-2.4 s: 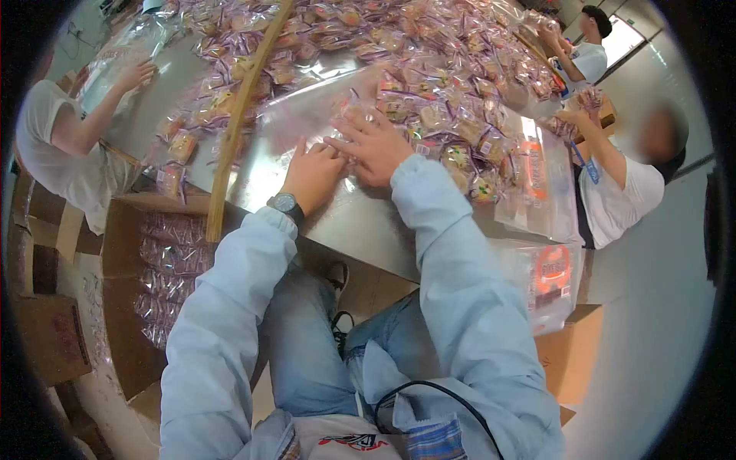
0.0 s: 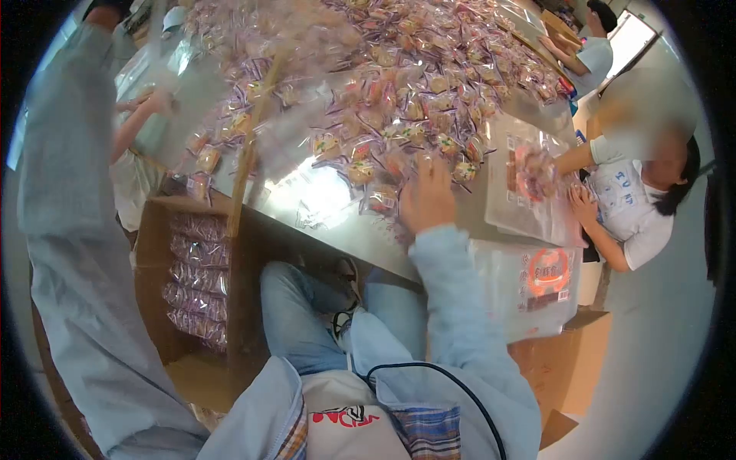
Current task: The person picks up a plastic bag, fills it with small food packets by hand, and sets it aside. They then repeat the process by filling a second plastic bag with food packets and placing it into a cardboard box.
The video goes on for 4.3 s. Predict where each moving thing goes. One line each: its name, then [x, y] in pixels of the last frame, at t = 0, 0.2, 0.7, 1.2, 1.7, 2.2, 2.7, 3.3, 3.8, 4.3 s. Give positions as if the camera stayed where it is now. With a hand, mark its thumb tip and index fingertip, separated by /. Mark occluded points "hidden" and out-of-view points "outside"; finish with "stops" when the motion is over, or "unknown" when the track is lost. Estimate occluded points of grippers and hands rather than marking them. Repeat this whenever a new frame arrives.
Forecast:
clear printed plastic bag: [247, 80] [238, 54] [262, 332] [371, 348] [385, 320] [462, 386] [426, 381] [380, 359] [340, 363] [311, 294]
right hand: [395, 202]/[402, 166] [369, 226]/[361, 202] [365, 354]/[378, 279] [373, 377]/[395, 358] [430, 333]/[433, 323] [508, 335]/[523, 336] [551, 321]/[562, 311] [548, 309]/[562, 294] [506, 311]/[511, 295] [385, 350]/[438, 266]

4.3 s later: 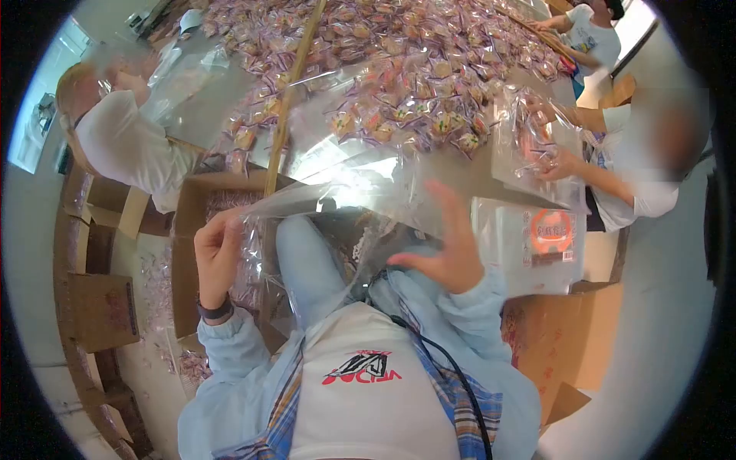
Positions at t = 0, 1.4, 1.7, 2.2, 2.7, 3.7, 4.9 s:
clear printed plastic bag: [339, 219] [373, 199] [367, 200] [344, 195] [336, 194] [353, 175] [312, 199]
left hand: [235, 220]/[246, 213] [280, 220]/[281, 212] [298, 250]/[260, 229] [295, 259]/[304, 235] [240, 246]/[241, 235] [302, 243]/[301, 233] [303, 302]/[304, 295]
right hand: [396, 257]/[431, 188] [445, 217]/[447, 200] [440, 206]/[434, 190] [400, 212]/[394, 191] [442, 197]/[439, 185] [449, 179]/[451, 175] [341, 189]/[335, 156]

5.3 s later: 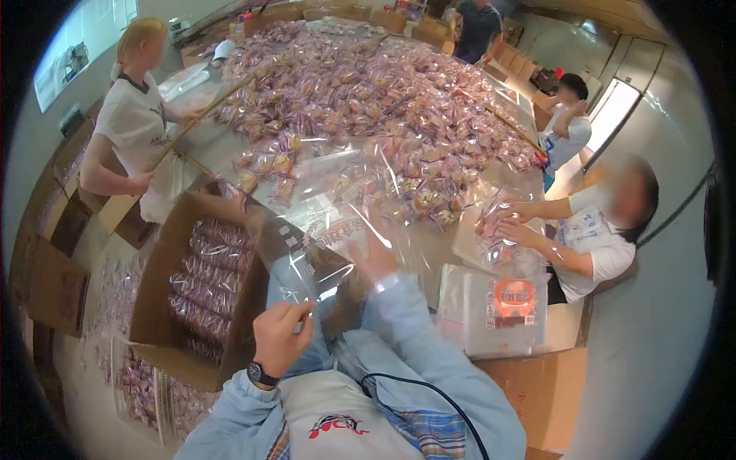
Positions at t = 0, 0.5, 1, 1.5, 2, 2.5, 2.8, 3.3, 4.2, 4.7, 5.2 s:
clear printed plastic bag: [339, 230] [343, 264] [354, 264] [346, 213] [333, 224] [344, 219] [344, 219] [343, 214] [354, 222] [365, 236] [376, 246]
purple-edged cake packet: hidden hidden hidden [225, 226] [225, 226] [225, 226] [225, 226] [231, 232] [338, 283] [387, 280] [414, 282]
left hand: [308, 317]/[311, 308] [332, 328]/[336, 317] [320, 321]/[324, 319] [333, 271]/[332, 263] [341, 288]/[343, 277] [342, 280]/[340, 274] [276, 246]/[270, 239] [238, 238]/[224, 219] [348, 303]/[324, 268] [379, 307]/[377, 265] [364, 267]/[371, 257]
right hand: [347, 249]/[356, 221] [352, 287]/[361, 254] [382, 278]/[382, 250] [418, 279]/[417, 272] [373, 267]/[380, 242] [391, 252]/[399, 226] [382, 256]/[391, 228] [377, 256]/[386, 237] [381, 262]/[386, 254] [383, 286]/[386, 265] [402, 294]/[410, 263]

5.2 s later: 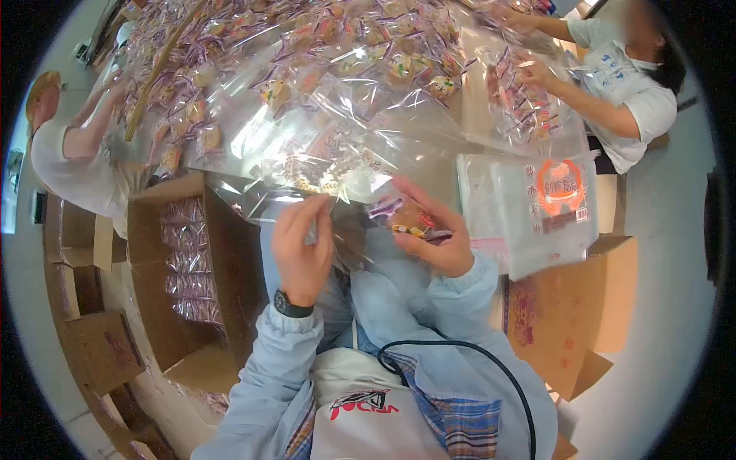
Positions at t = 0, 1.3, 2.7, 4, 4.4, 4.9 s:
clear printed plastic bag: [339, 167] [338, 115] [364, 171] [345, 172] [342, 195] [317, 190]
purple-edged cake packet: [409, 220] [271, 121] [306, 165] [288, 161] [322, 198] [256, 192]
left hand: [323, 215]/[326, 198] [284, 236]/[277, 216] [319, 275]/[312, 258] [313, 281]/[304, 272] [334, 333]/[326, 339] [319, 299]/[312, 301]
right hand: [396, 243]/[397, 184] [267, 134]/[253, 109] [300, 179]/[298, 149] [285, 183]/[290, 142] [313, 219]/[311, 167] [254, 201]/[243, 154]

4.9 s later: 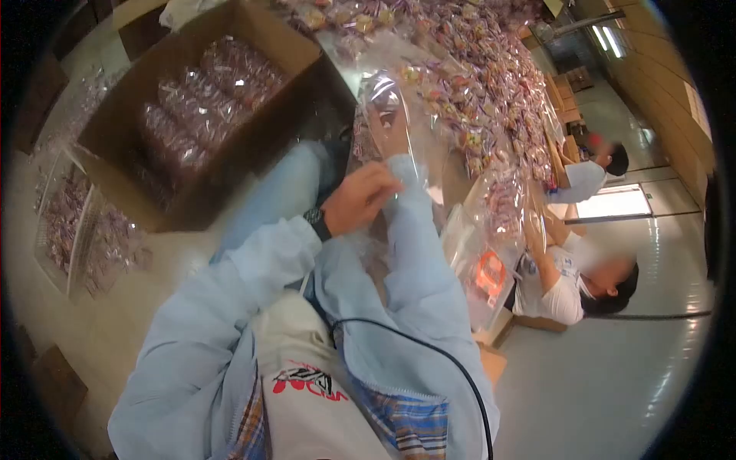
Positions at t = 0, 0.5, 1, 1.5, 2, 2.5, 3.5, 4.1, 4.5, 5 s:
clear printed plastic bag: [408, 144] [493, 178] [438, 162] [443, 177] [496, 218] [417, 188] [404, 183] [399, 178] [397, 178] [401, 182]
purple-edged cake packet: [385, 106] [491, 142] [426, 131] [456, 174] [504, 180] [402, 146] [395, 120] [387, 114] [393, 119] [393, 119]
left hand: [389, 192]/[400, 186] [468, 190]/[478, 185] [420, 175]/[429, 161] [413, 202]/[445, 192] [475, 198]/[497, 194] [422, 203]/[435, 197] [381, 190]/[393, 179] [369, 191]/[381, 173] [369, 190]/[378, 165] [331, 46]/[333, 13]
right hand: [372, 108]/[405, 85] [477, 147]/[503, 142] [413, 129]/[435, 126] [443, 176]/[470, 174] [488, 180]/[513, 173] [393, 143]/[408, 130] [390, 124]/[403, 121] [383, 134]/[392, 126] [392, 148]/[413, 136] [404, 212]/[416, 194]

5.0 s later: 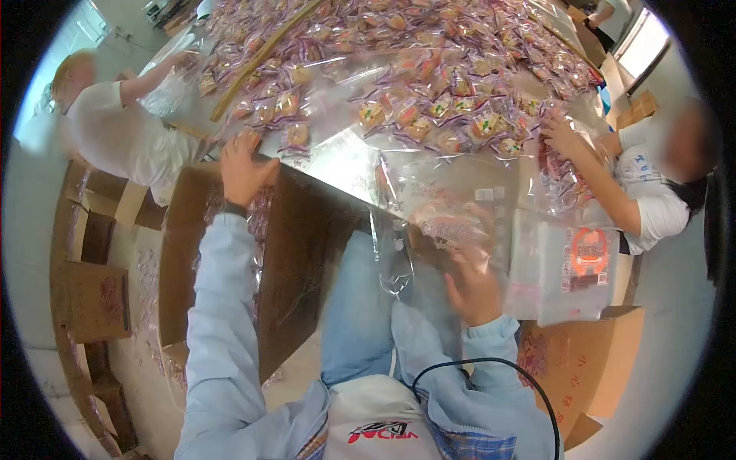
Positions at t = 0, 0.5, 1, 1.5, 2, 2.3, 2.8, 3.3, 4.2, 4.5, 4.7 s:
purple-edged cake packet: [255, 141] [264, 142] [274, 142] [359, 272] [465, 315] [486, 306] [447, 309] [424, 349] [398, 323] [405, 355] [426, 357]
purple-edged cake packet: [296, 136] [301, 127] [271, 166] [384, 293] [433, 320] [410, 321] [399, 315] [403, 314] [391, 296] [406, 327] [430, 324]
left hand: [275, 160]/[247, 132] [305, 140]/[296, 114] [268, 150]/[259, 141] [343, 294]/[356, 269] [426, 342]/[427, 308] [405, 346]/[399, 321] [405, 336]/[379, 325] [392, 337]/[372, 303] [415, 348]/[377, 301] [398, 366]/[397, 309] [405, 372]/[419, 306]
right hand: [448, 280]/[451, 254] [423, 262]/[424, 235] [434, 289]/[432, 266] [443, 348]/[441, 341] [467, 338]/[483, 292] [495, 316]/[500, 283] [464, 308]/[456, 276] [425, 312]/[417, 317] [406, 314]/[417, 289] [404, 375]/[421, 314] [415, 377]/[426, 335]

